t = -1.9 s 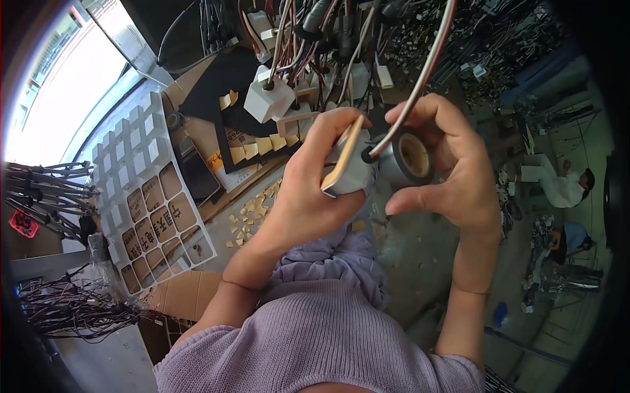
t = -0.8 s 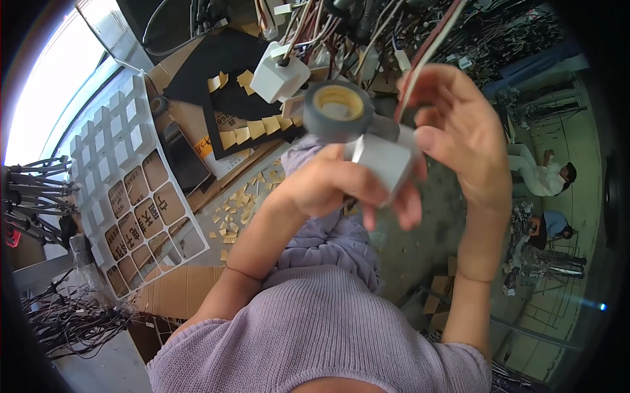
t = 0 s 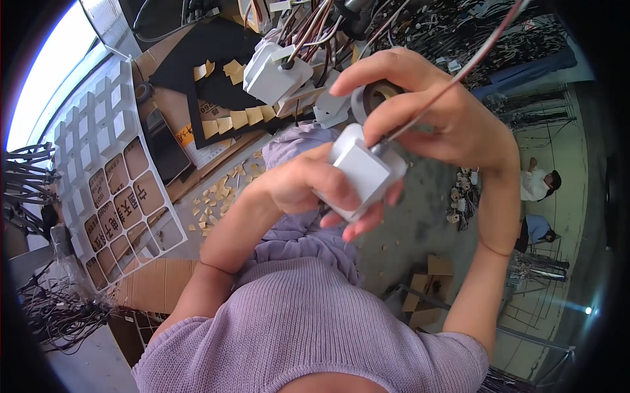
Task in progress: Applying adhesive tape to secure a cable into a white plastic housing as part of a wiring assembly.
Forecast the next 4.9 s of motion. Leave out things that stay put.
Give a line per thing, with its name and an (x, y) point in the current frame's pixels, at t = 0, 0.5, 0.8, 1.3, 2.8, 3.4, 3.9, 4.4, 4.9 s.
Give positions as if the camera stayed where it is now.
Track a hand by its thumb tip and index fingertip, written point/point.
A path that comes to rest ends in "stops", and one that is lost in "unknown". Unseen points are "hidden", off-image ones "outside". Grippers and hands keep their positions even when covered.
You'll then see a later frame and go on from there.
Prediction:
grey tape roll: (377, 101) (343, 122) (380, 141) (423, 134) (381, 121) (426, 137) (403, 177) (428, 159) (548, 168)
white plastic housing with cable: (360, 172) (326, 135) (374, 216) (360, 135) (367, 164) (369, 160) (378, 232) (366, 166) (419, 155)
left hand: (349, 204)/(392, 203) (361, 148)/(363, 112) (340, 202)/(402, 240) (375, 169)/(382, 143) (391, 124)/(393, 128) (385, 123)/(394, 127) (413, 185)/(423, 201) (383, 172)/(380, 157) (366, 221)/(338, 122)
right hand: (397, 146)/(384, 146) (440, 151)/(388, 134) (429, 224)/(351, 119) (444, 144)/(401, 132) (439, 157)/(415, 125) (445, 166)/(439, 141) (430, 228)/(386, 158) (402, 158)/(411, 150) (576, 167)/(559, 179)

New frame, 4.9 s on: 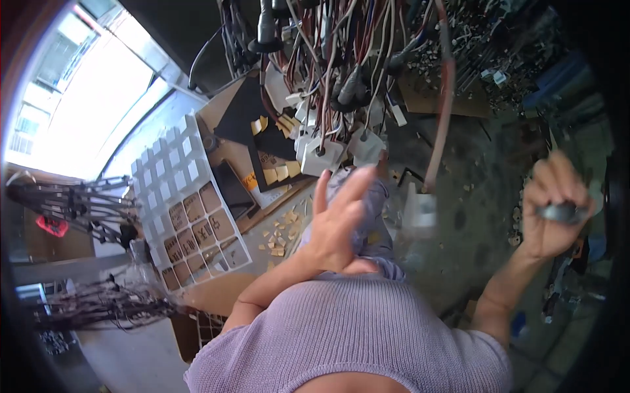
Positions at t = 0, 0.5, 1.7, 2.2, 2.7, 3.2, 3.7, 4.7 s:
grey tape roll: (561, 211) (442, 247) (410, 225) (345, 212) (387, 216) (408, 183) (360, 186) (365, 181)
white plastic housing with cable: hidden (192, 202) (364, 213) (360, 181) (378, 273) (369, 218) (374, 216) (365, 214)
left hand: (376, 263)/(349, 191) (180, 190)/(232, 175) (376, 232)/(389, 184) (381, 212)/(380, 175) (356, 273)/(399, 307) (359, 232)/(403, 235) (375, 227)/(394, 215) (380, 212)/(384, 207)
right hand: (593, 208)/(574, 222) (471, 238)/(428, 241) (394, 252)/(398, 201) (392, 253)/(393, 174) (401, 240)/(373, 215) (404, 207)/(383, 194) (427, 235)/(396, 172) (419, 221)/(394, 174)

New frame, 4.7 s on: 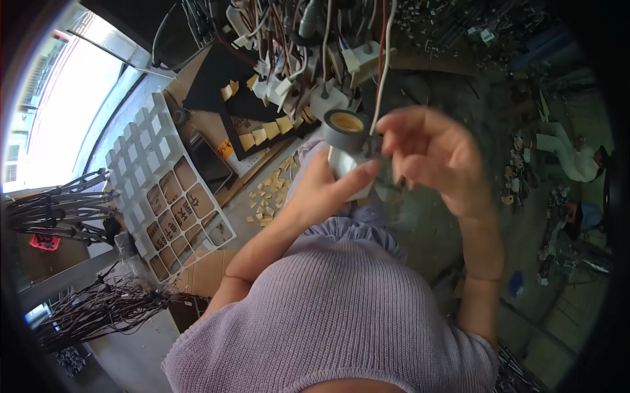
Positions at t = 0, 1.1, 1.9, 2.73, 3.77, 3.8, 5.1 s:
grey tape roll: (345, 129) (382, 146) (413, 187) (518, 258) (335, 195) (338, 192) (305, 199)
white plastic housing with cable: (350, 171) (337, 153) (349, 185) (307, 145) hidden hidden hidden
white plastic housing with cable: hidden hidden hidden (254, 99) (293, 181) (293, 181) (325, 155)
left hand: (366, 167)/(371, 162) (359, 161)/(357, 138) (371, 220)/(376, 184) (239, 104)/(234, 86) (259, 159)/(306, 132) (280, 173)/(305, 132) (352, 188)/(345, 143)
right hand: (416, 172)/(379, 120) (390, 154)/(379, 137) (385, 199)/(400, 188) (545, 289)/(491, 269) (335, 223)/(325, 167) (337, 216)/(328, 160) (352, 236)/(342, 136)

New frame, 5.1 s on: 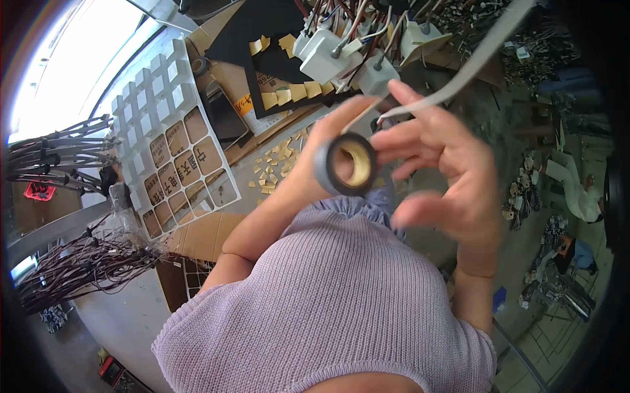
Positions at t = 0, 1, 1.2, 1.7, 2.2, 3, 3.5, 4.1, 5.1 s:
grey tape roll: (345, 165) (399, 114) (425, 137) (392, 138) (404, 148) (372, 107) (421, 132) (390, 154) (555, 238)
white plastic housing with cable: (362, 126) (376, 174) (377, 141) (377, 197) (375, 137) (375, 145) (367, 186) (356, 168) hidden
left hand: (384, 166)/(385, 119) (367, 193)/(402, 207) (383, 177)/(396, 157) (358, 181)/(409, 229) (392, 163)/(394, 131) (395, 153)/(383, 110) (387, 151)/(394, 167) (371, 134)/(380, 144) (370, 161)/(379, 135)
right hand: (393, 215)/(393, 108) (412, 153)/(401, 151) (417, 156)/(405, 131) (430, 225)/(367, 119) (450, 133)/(410, 130) (437, 154)/(407, 125) (402, 168)/(395, 131) (399, 178)/(395, 139) (574, 230)/(556, 241)

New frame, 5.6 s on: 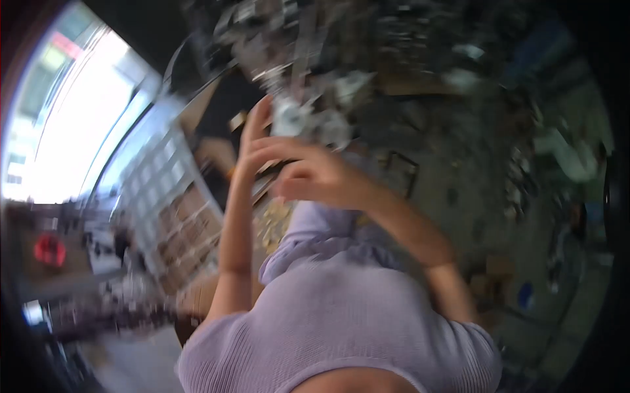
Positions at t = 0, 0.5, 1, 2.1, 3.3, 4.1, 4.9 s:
grey tape roll: (451, 186) (390, 172) (342, 164) (375, 178) (337, 184) (369, 181) (348, 189)
white plastic housing with cable: hidden (282, 246) (332, 190) (324, 194) (345, 235) (334, 198) (337, 239)
left hand: (281, 137)/(270, 106) (229, 247)/(246, 206) (300, 222)/(294, 158) (340, 217)/(342, 171) (320, 239)/(379, 256) (349, 220)/(353, 196) (312, 233)/(372, 237)
right hand: (275, 192)/(254, 157) (275, 136)/(273, 139) (344, 180)/(343, 145) (369, 208)/(366, 163) (362, 198)/(322, 166) (366, 200)/(352, 181) (373, 233)/(333, 198)

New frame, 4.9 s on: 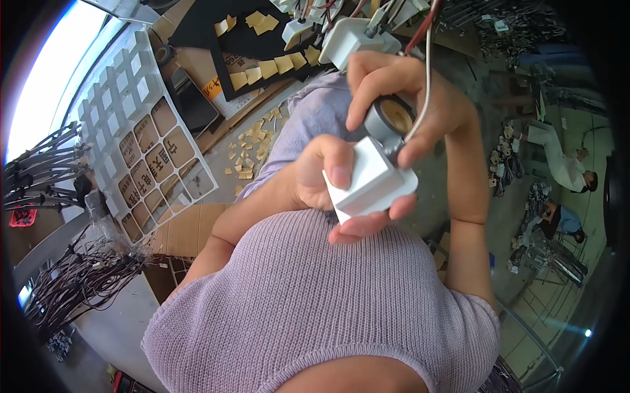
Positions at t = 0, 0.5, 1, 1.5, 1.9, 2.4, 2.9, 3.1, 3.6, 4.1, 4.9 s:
grey tape roll: (390, 119) (378, 99) (392, 103) (401, 104) (393, 96) (459, 153) (523, 240) (458, 215) (370, 153) (345, 109) (346, 133)
white plastic housing with cable: (370, 183) (367, 138) (354, 116) (347, 141) (367, 136) (357, 154) (502, 159) (502, 159) hidden hidden hidden
white plastic housing with cable: hidden hidden hidden hidden hidden hidden hidden (263, 29) (316, 105) (293, 129) (307, 131)
left hand: (334, 168)/(416, 190) (382, 148)/(380, 143) (372, 125)/(360, 96) (365, 129)/(372, 116) (382, 149)/(381, 118) (355, 166)/(376, 158) (286, 59)/(265, 33) (258, 39)/(252, 21) (285, 114)/(324, 71) (315, 147)/(297, 100) (325, 152)/(308, 101)
right hand: (413, 183)/(364, 125) (411, 137)/(389, 74) (425, 98)/(385, 105) (377, 125)/(376, 99) (372, 96)/(381, 71) (398, 161)/(397, 177) (553, 253)/(499, 260) (507, 233)/(434, 230) (403, 103)/(349, 145) (326, 134)/(338, 91) (336, 158)/(325, 118)

